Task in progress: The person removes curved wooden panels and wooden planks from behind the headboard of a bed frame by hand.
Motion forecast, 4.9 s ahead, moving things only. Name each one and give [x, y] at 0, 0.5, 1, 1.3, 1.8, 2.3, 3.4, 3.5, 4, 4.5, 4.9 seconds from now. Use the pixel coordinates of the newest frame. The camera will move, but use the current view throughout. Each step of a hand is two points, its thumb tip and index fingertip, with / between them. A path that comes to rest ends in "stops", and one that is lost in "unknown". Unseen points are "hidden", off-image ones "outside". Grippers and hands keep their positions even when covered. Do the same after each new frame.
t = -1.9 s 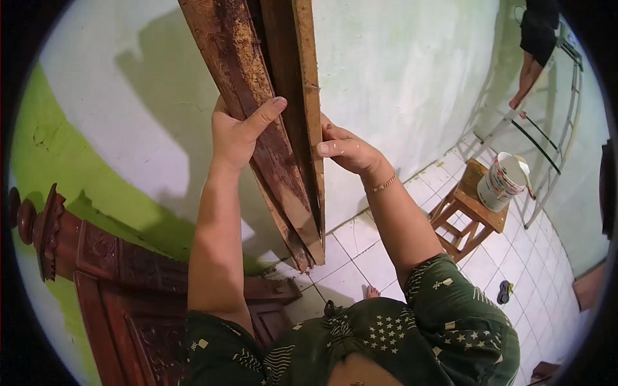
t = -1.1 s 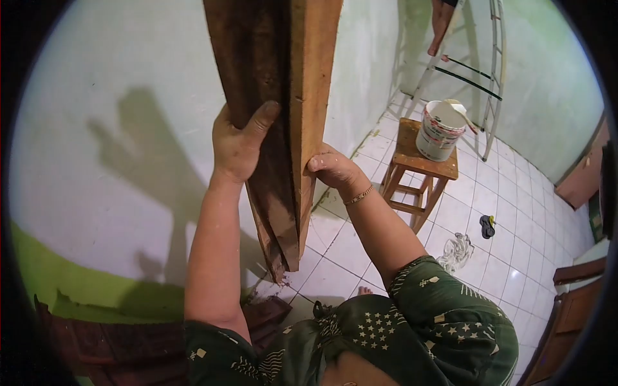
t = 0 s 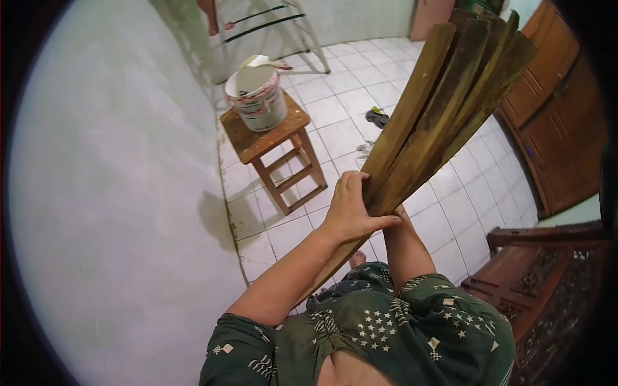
bundle of long wooden planks: [394, 179] [401, 197] [401, 193] [402, 194] [406, 204] [413, 196] [394, 121] [393, 122] [439, 99] [497, 65] [495, 89]
left hand: [387, 215]/[358, 171] [355, 233]/[360, 220] [362, 215]/[370, 217] [379, 224]/[374, 213] [371, 228]/[364, 212] [384, 233]/[382, 218] [384, 177]/[371, 158] [384, 172]/[372, 153] [433, 139]/[423, 118] [506, 81]/[489, 63] [498, 108]/[492, 85]
right hand: [393, 171]/[352, 174] [401, 182]/[366, 184] [398, 187]/[376, 180] [398, 193]/[380, 194] [388, 206]/[371, 206] [410, 208]/[396, 206] [414, 154]/[393, 147] [407, 151]/[400, 140] [442, 116]/[440, 109] [514, 55]/[502, 48] [513, 91]/[496, 83]

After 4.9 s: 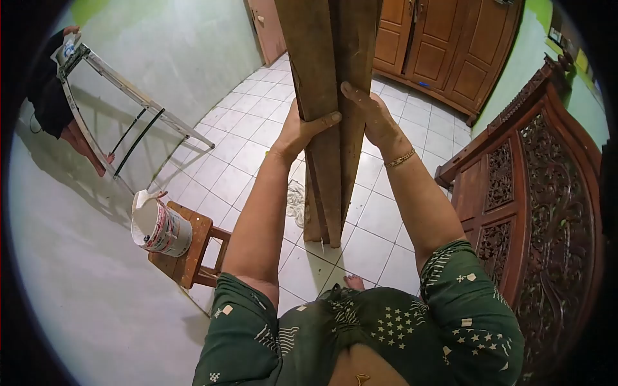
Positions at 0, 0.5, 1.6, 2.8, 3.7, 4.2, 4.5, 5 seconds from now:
bundle of long wooden planks: [330, 96] [368, 111] [445, 77] [421, 32] [408, 31] [383, 20] [368, 15] outside
left hand: [342, 118]/[328, 91] [373, 140]/[344, 97] [437, 102]/[420, 75] [412, 49]/[404, 32] [397, 42]/[394, 32] [379, 32]/[377, 27] [363, 27]/[362, 25] outside
right hand: [347, 87]/[331, 86] [387, 101]/[373, 97] [459, 86]/[453, 81] [421, 34]/[425, 32] [411, 33]/[417, 38] [381, 20]/[388, 23] [363, 16]/[369, 20] outside

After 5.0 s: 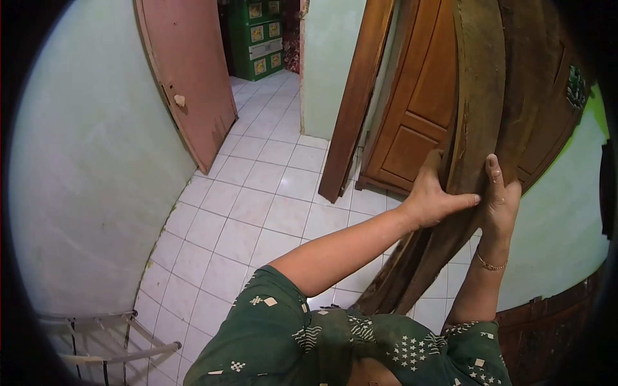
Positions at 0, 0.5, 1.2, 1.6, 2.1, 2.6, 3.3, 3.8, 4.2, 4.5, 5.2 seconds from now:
bundle of long wooden planks: [475, 164] [395, 86] [334, 58] [339, 57] [354, 58] [362, 53] [381, 57] [388, 55] [385, 57] [390, 58] [397, 58]
left hand: [475, 203]/[458, 154] [389, 116]/[374, 84] [319, 79]/[324, 57] [324, 74]/[335, 58] [336, 74]/[353, 61] [340, 64]/[363, 56] [356, 70]/[376, 60] [364, 71]/[382, 60] [362, 73]/[381, 60] [362, 73]/[386, 63] [373, 70]/[386, 69]
right hand: [492, 156]/[485, 157] [401, 85]/[401, 86] [332, 58]/[345, 61] [338, 56]/[351, 60] [350, 57]/[358, 64] [352, 54]/[366, 59] [369, 59]/[382, 64] [366, 58]/[384, 61] [370, 54]/[383, 60] [382, 53]/[390, 63] [388, 55]/[397, 63]

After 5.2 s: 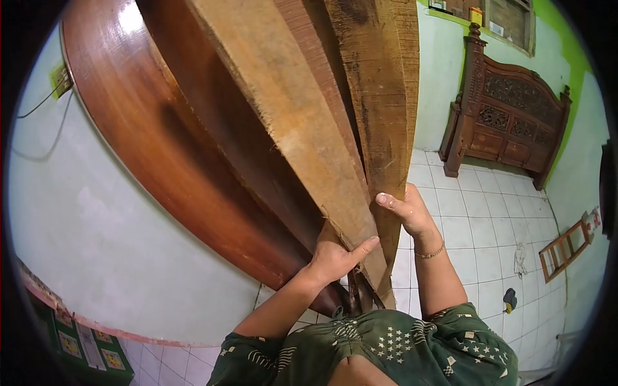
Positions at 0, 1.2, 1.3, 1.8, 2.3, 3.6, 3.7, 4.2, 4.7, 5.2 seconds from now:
bundle of long wooden planks: [352, 179] [342, 183] [343, 184] [334, 190] [387, 188] [406, 180] [400, 177] [358, 169] [353, 143] [356, 146]
left hand: [374, 243]/[360, 214] [365, 258]/[368, 241] [365, 260]/[368, 244] [364, 263]/[365, 242] [404, 244]/[376, 207] [434, 229]/[388, 182] [429, 230]/[379, 184] [391, 238]/[347, 189] [391, 215]/[363, 158] [381, 204]/[364, 160]
right hand: [378, 196]/[371, 186] [385, 220]/[378, 185] [391, 223]/[379, 188] [398, 226]/[392, 209] [425, 198]/[410, 184] [426, 179]/[388, 175] [424, 182]/[383, 177] [368, 227]/[360, 167] [357, 191]/[363, 127] [350, 185]/[362, 128]

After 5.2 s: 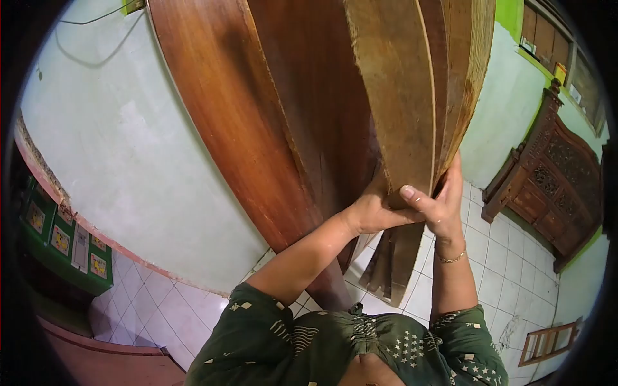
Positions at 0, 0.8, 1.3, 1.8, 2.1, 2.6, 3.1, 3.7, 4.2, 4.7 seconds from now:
bundle of long wooden planks: [422, 150] [385, 138] [366, 138] [430, 153] [474, 156] [527, 207] [559, 257] hidden outside [111, 345]
left hand: [424, 217]/[423, 167] [346, 183]/[312, 138] [343, 189]/[306, 126] [431, 211]/[437, 174] [474, 210]/[467, 197] [522, 268]/[489, 178] [548, 324]/[539, 214] unknown
right hand: [404, 186]/[434, 134] [362, 165]/[417, 136] [348, 201]/[403, 150] [409, 225]/[437, 159] [443, 229]/[458, 169] [491, 266]/[493, 230] [521, 311]/[532, 266] outside outside [141, 382]/[132, 336]

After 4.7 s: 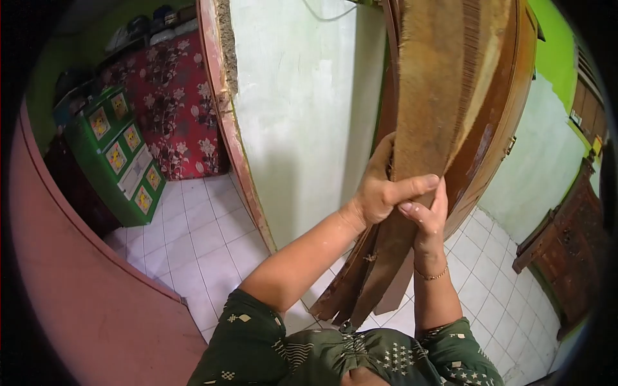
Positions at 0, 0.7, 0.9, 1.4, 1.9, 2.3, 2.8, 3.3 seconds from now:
bundle of long wooden planks: [425, 154] [389, 144] [383, 142] [320, 152] [216, 182] [178, 183] [169, 178] [179, 153]
left hand: [433, 182]/[419, 142] [375, 180]/[361, 134] [371, 185]/[352, 138] [312, 213]/[303, 151] [218, 237]/[226, 189] [183, 218]/[191, 182] [167, 197]/[176, 173] [183, 163]/[187, 149]
right hand: [409, 204]/[421, 164] [372, 196]/[392, 166] [364, 200]/[383, 170] [307, 224]/[325, 169] [218, 244]/[236, 188] [176, 226]/[191, 178] [170, 207]/[181, 164] [183, 176]/[196, 137]

